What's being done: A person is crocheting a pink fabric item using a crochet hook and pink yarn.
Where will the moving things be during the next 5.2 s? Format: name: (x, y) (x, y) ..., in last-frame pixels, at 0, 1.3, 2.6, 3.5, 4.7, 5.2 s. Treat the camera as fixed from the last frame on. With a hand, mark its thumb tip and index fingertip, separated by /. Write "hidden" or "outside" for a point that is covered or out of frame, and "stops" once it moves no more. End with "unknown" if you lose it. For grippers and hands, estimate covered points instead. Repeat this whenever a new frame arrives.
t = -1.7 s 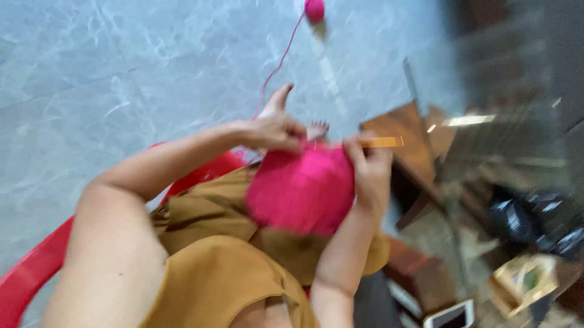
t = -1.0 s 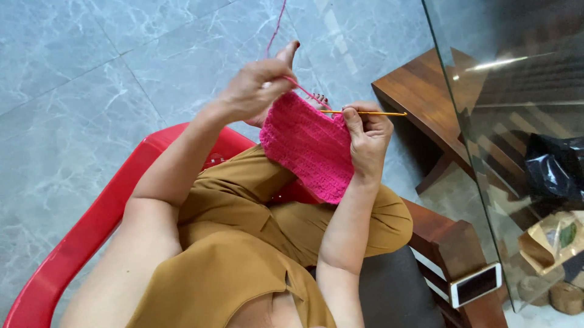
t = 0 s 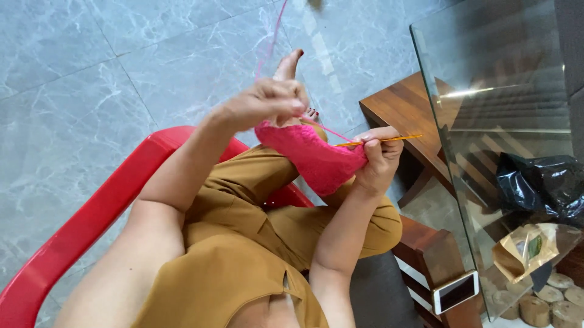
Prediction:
pink crocheted fabric: (315, 157) (322, 149) (306, 127) (321, 153) (326, 147) (312, 153)
orange crochet hook: (379, 140) (367, 129) (370, 176) (379, 168) (372, 164) (376, 166)
left hand: (303, 106)/(285, 95) (337, 140)/(333, 86) (329, 135)/(329, 80) (323, 141)/(323, 80) (331, 138)/(332, 89) (318, 141)/(341, 117)
right hand: (371, 139)/(364, 140) (362, 132)/(374, 134) (350, 153)/(351, 149) (375, 160)/(369, 159) (368, 159)/(363, 152) (376, 165)/(372, 160)

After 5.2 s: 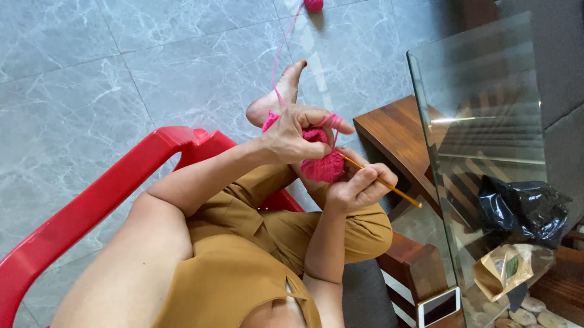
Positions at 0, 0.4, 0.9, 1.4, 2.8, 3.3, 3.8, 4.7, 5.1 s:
pink crocheted fabric: (319, 161) (320, 173) (317, 172) (323, 169) (318, 171) (320, 172) (322, 166) (323, 173) (325, 174)
orange crochet hook: (378, 179) (377, 163) (365, 169) (369, 171) (384, 178) (369, 168) (354, 157) (372, 207) (391, 196)
left hand: (327, 150)/(350, 129) (339, 156)/(346, 134) (344, 156)/(345, 88) (338, 166)/(350, 101) (336, 165)/(360, 121) (347, 160)/(357, 104) (344, 157)/(351, 113) (338, 159)/(360, 119) (339, 161)/(354, 126)
right hand: (378, 177)/(374, 172) (377, 161)/(374, 158) (360, 163)/(360, 156) (371, 173)/(369, 164) (388, 177)/(381, 173) (363, 165)/(361, 161) (357, 168)/(359, 165) (372, 205)/(371, 195) (393, 197)/(386, 186)

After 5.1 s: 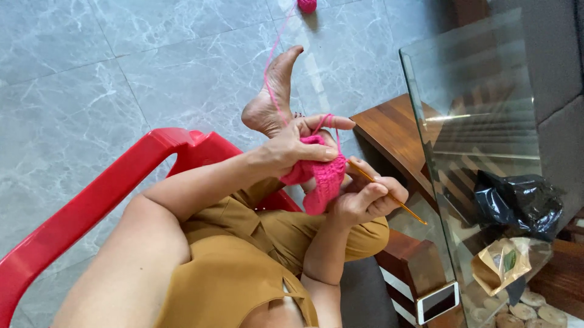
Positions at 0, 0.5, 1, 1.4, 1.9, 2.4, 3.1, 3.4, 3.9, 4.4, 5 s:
pink crocheted fabric: (320, 172) (307, 180) (306, 123) (324, 170) (328, 170) (327, 173) (328, 168) (330, 166) (309, 178) (329, 172) (318, 156)
orange crochet hook: (386, 192) (383, 187) (372, 162) (372, 158) (382, 169) (389, 179) (382, 176) (376, 188) (353, 168) (387, 184) (353, 167)
left hand: (334, 160)/(347, 124) (322, 169)/(357, 144) (348, 153)/(357, 123) (315, 153)/(341, 128) (333, 167)/(340, 89) (344, 163)/(350, 107) (331, 165)/(349, 111) (334, 159)/(347, 114) (339, 169)/(349, 121) (338, 161)/(356, 125) (346, 171)/(353, 111)
right hand: (387, 193)/(381, 183) (378, 185)/(373, 181) (371, 159)/(369, 156) (374, 154)/(369, 159) (382, 163)/(372, 164) (394, 181)/(388, 174) (387, 174)/(377, 173) (366, 179)/(364, 176) (359, 191)/(361, 185) (389, 186)/(380, 182) (351, 167)/(354, 172)

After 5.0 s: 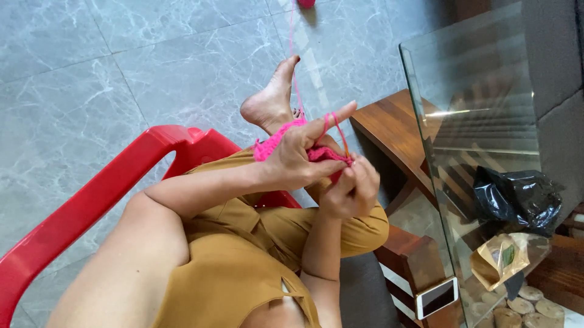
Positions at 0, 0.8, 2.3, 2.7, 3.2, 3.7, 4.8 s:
pink crocheted fabric: (318, 153) (324, 170) (331, 166) (325, 171) (309, 177) (313, 150) (321, 184)
orange crochet hook: (352, 164) (383, 190) (382, 192) (382, 197) (363, 193) (377, 198) (371, 172)
left hand: (345, 167)/(353, 107) (336, 162)/(361, 118) (344, 164)/(358, 123) (335, 161)/(357, 139) (324, 163)/(348, 140) (323, 161)/(351, 155) (345, 173)/(349, 93)
right hand: (350, 163)/(354, 168) (386, 192)/(378, 183) (382, 194)/(376, 183) (384, 197)/(375, 187) (372, 201)/(369, 192) (377, 191)/(373, 186) (373, 175)/(365, 166)

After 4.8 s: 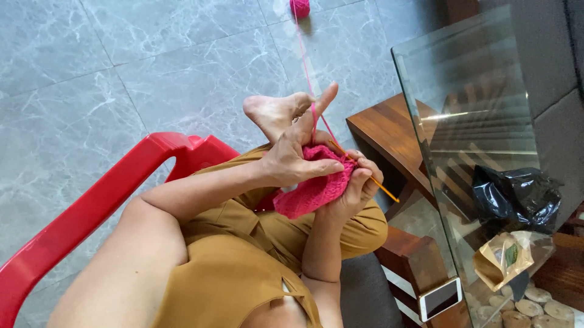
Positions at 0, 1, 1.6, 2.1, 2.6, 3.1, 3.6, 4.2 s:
pink crocheted fabric: (317, 185) (312, 175) (312, 171) (312, 175) (304, 188) (333, 170) (326, 176) (311, 168)
orange crochet hook: (366, 172) (369, 183) (372, 194) (376, 205) (384, 199) (373, 171) (352, 194) (374, 174)
left hand: (339, 172)/(340, 96) (330, 168)/(338, 101) (326, 158)/(340, 100) (329, 167)/(351, 120) (327, 178)/(358, 146) (343, 174)/(351, 102) (331, 172)/(344, 109) (323, 175)/(349, 116)
right hand: (368, 174)/(360, 167) (365, 184)/(364, 175) (372, 193)/(370, 186) (370, 200)/(370, 194) (387, 200)/(380, 193) (376, 170)/(368, 167) (349, 183)/(353, 181) (386, 177)/(374, 171)

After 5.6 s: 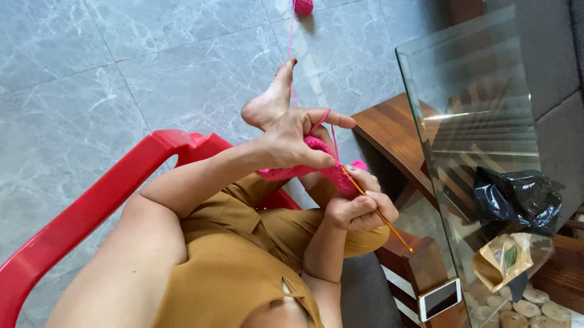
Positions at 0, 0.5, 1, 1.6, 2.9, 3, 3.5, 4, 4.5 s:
pink crocheted fabric: (321, 168) (331, 170) (326, 160) (327, 174) (322, 167) (320, 167) (324, 169) (323, 174) (315, 180)
orange crochet hook: (376, 208) (381, 178) (356, 185) (388, 198) (354, 169) (355, 190) (384, 197) (380, 211) (386, 185)
left hand: (331, 163)/(355, 123) (343, 165)/(362, 116) (349, 172)/(359, 118) (337, 173)/(360, 117) (347, 170)/(359, 128) (344, 172)/(359, 130) (343, 168)/(360, 121) (337, 167)/(361, 135) (335, 173)/(359, 151)
right hand: (376, 210)/(371, 198) (389, 180)/(383, 175) (354, 173)/(361, 179) (389, 200)/(382, 190) (357, 171)/(361, 168) (354, 172)/(357, 180) (389, 200)/(384, 189) (385, 214)/(381, 201) (394, 189)/(382, 183)

